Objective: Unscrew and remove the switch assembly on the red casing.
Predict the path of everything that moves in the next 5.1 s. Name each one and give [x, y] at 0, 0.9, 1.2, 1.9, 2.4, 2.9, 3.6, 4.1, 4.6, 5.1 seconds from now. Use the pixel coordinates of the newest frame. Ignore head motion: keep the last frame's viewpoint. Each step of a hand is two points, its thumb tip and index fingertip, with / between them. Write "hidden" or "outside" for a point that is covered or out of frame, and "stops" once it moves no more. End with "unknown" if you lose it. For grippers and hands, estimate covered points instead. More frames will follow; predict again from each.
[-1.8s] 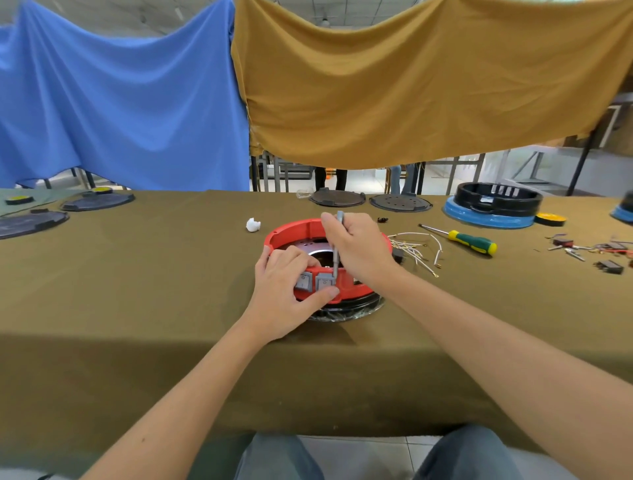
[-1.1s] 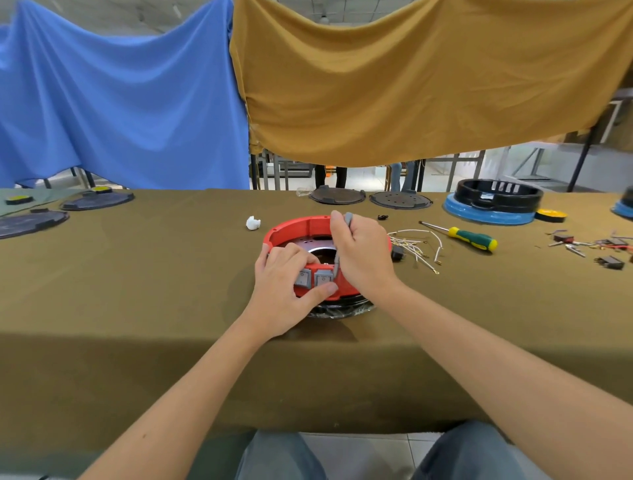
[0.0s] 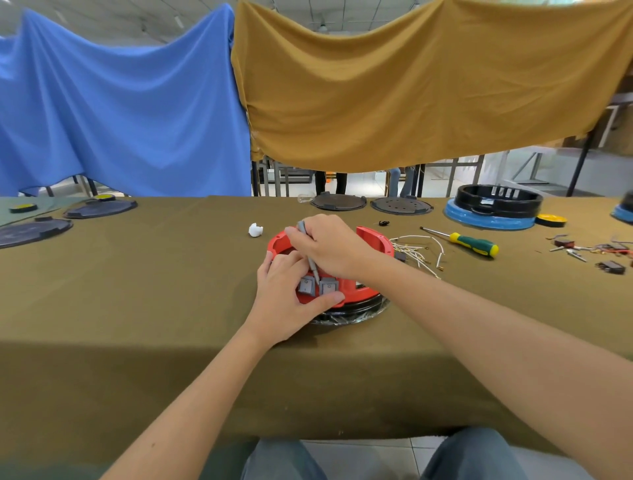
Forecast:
red round casing: [331, 273] [330, 272] [330, 270] [299, 262] stops
gray metal pry tool: [310, 254] [319, 262] [314, 262] [362, 252] [369, 263] [418, 252] [431, 253] [358, 253] [336, 237] [333, 237]
gray rocker switch: [329, 286] [329, 286] [329, 286] [327, 277] [343, 273] [392, 259] [403, 263] hidden hidden hidden
left hand: [342, 287]/[330, 263] [343, 289]/[327, 266] [344, 288]/[329, 266] [325, 284]/[310, 271] [320, 283]/[319, 265] [318, 278]/[314, 265] [314, 270]/[304, 266] [315, 280]/[304, 264] stops
right hand: [290, 228]/[313, 250] [299, 235]/[322, 261] [295, 237]/[315, 264] [314, 285]/[345, 271] [342, 271]/[364, 266] [393, 255]/[412, 254] [423, 235]/[405, 246] [356, 237]/[355, 251] [330, 218]/[337, 237] [325, 218]/[335, 236]

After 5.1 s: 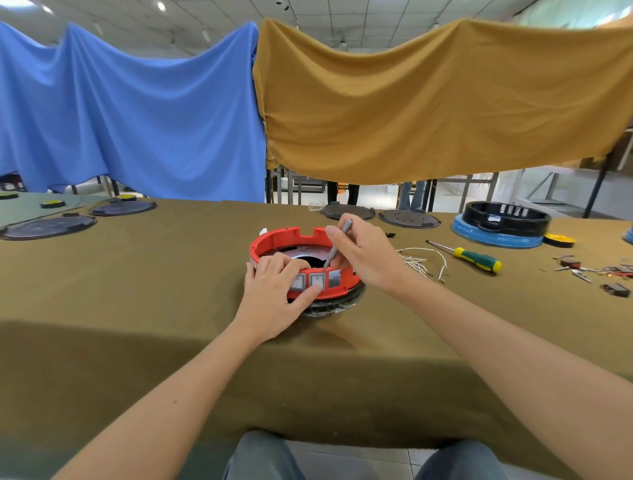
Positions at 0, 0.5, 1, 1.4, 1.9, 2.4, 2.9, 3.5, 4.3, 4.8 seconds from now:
gray metal pry tool: [337, 243] [330, 239] [332, 240] [333, 240] [327, 253] [315, 241] [309, 252] [308, 251] [308, 247] [331, 250]
right hand: [330, 225]/[339, 243] [317, 226]/[329, 239] [319, 223]/[330, 236] [322, 225]/[333, 239] [314, 233]/[325, 253] [303, 226]/[314, 241] [296, 236]/[308, 247] [299, 234]/[309, 250] [302, 232]/[310, 249] [317, 233]/[330, 245]

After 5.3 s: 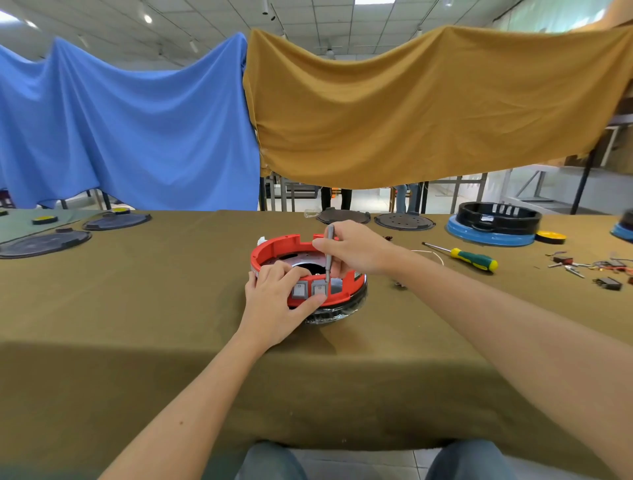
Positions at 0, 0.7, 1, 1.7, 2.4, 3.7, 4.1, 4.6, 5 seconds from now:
gray metal pry tool: [328, 257] [321, 246] [312, 260] [307, 258] [304, 265] [337, 247] [337, 254] [333, 260] [328, 258]
right hand: [314, 240]/[329, 253] [310, 229]/[320, 244] [297, 248]/[313, 258] [296, 246]/[311, 262] [296, 251]/[310, 268] [328, 232]/[338, 247] [326, 240]/[334, 253] [321, 240]/[333, 254] [317, 242]/[330, 259]

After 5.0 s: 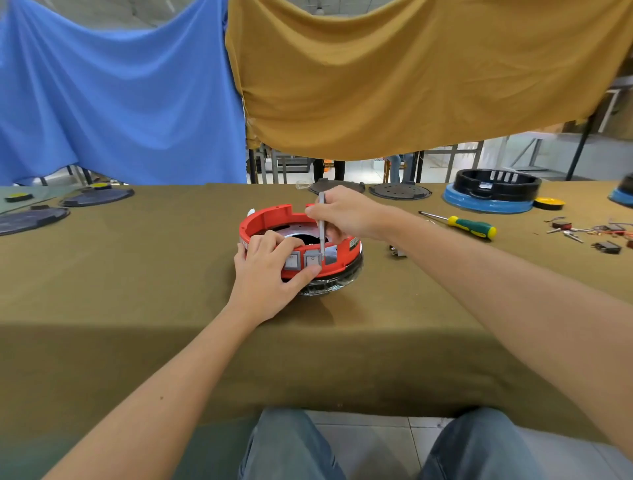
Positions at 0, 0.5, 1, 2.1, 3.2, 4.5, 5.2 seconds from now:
red round casing: [301, 249] [301, 250] [302, 250] [292, 250] [260, 258] stops
gray metal pry tool: [321, 227] [304, 225] [300, 231] [357, 224] [321, 269] [327, 267] [325, 265]
left hand: [317, 262]/[302, 244] [319, 262]/[299, 247] [317, 262]/[300, 249] [316, 249]/[310, 247] [315, 237]/[301, 257] stops
right hand: [309, 210]/[323, 228] [289, 210]/[307, 223] [282, 216]/[301, 228] [351, 220]/[347, 224] [321, 271]/[316, 275] [330, 274]/[334, 282] [316, 276]/[314, 265]

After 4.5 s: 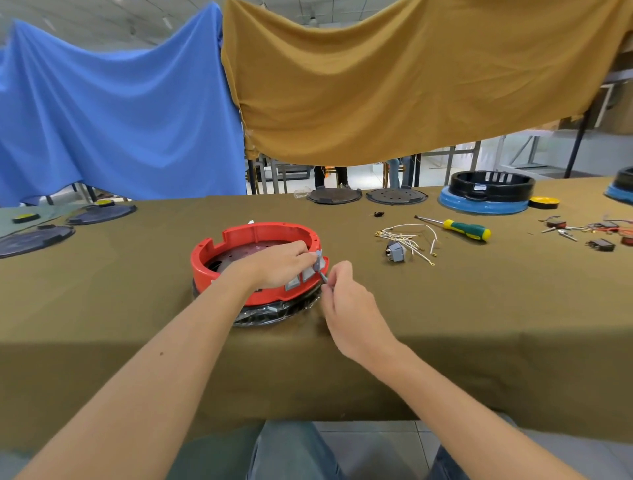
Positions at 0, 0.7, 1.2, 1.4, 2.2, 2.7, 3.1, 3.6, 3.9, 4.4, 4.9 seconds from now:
gray metal pry tool: [322, 276] [320, 274] [319, 273] [319, 270] [338, 265] hidden hidden hidden hidden hidden hidden
right hand: [326, 283]/[329, 291] [312, 285]/[310, 275] [323, 278]/[324, 285] [328, 267]/[335, 275] [331, 261]/[341, 264] [313, 295]/[309, 262] [314, 299]/[312, 265] [316, 301]/[313, 274] [327, 299]/[314, 265] [320, 300]/[318, 267] [322, 276]/[321, 273]

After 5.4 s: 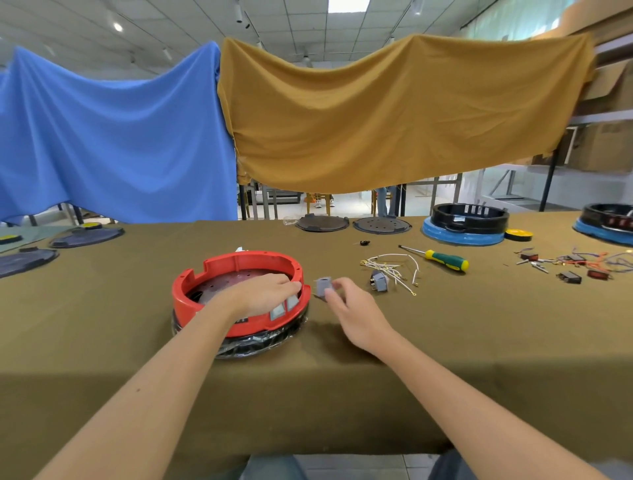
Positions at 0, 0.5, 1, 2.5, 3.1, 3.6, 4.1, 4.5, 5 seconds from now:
red round casing: [240, 301] [243, 299] [293, 284] [303, 282] [301, 284] stops
gray metal pry tool: hidden hidden hidden [374, 283] [343, 260] [322, 260] [311, 257] [309, 256] [304, 259]
gray rocker switch: [323, 287] [401, 267] [397, 266] [380, 267] stops
left hand: [299, 280]/[298, 295] [295, 287]/[283, 296] [330, 284]/[328, 278] [311, 298]/[302, 285] [311, 298]/[295, 285] [305, 293]/[296, 284] stops
right hand: [327, 286]/[327, 286] [404, 267]/[405, 268] [406, 256]/[403, 272] [373, 270]/[371, 281] [346, 243]/[337, 258] [315, 248]/[316, 262] [299, 244]/[308, 259] [297, 243]/[306, 261] [292, 245]/[302, 261]

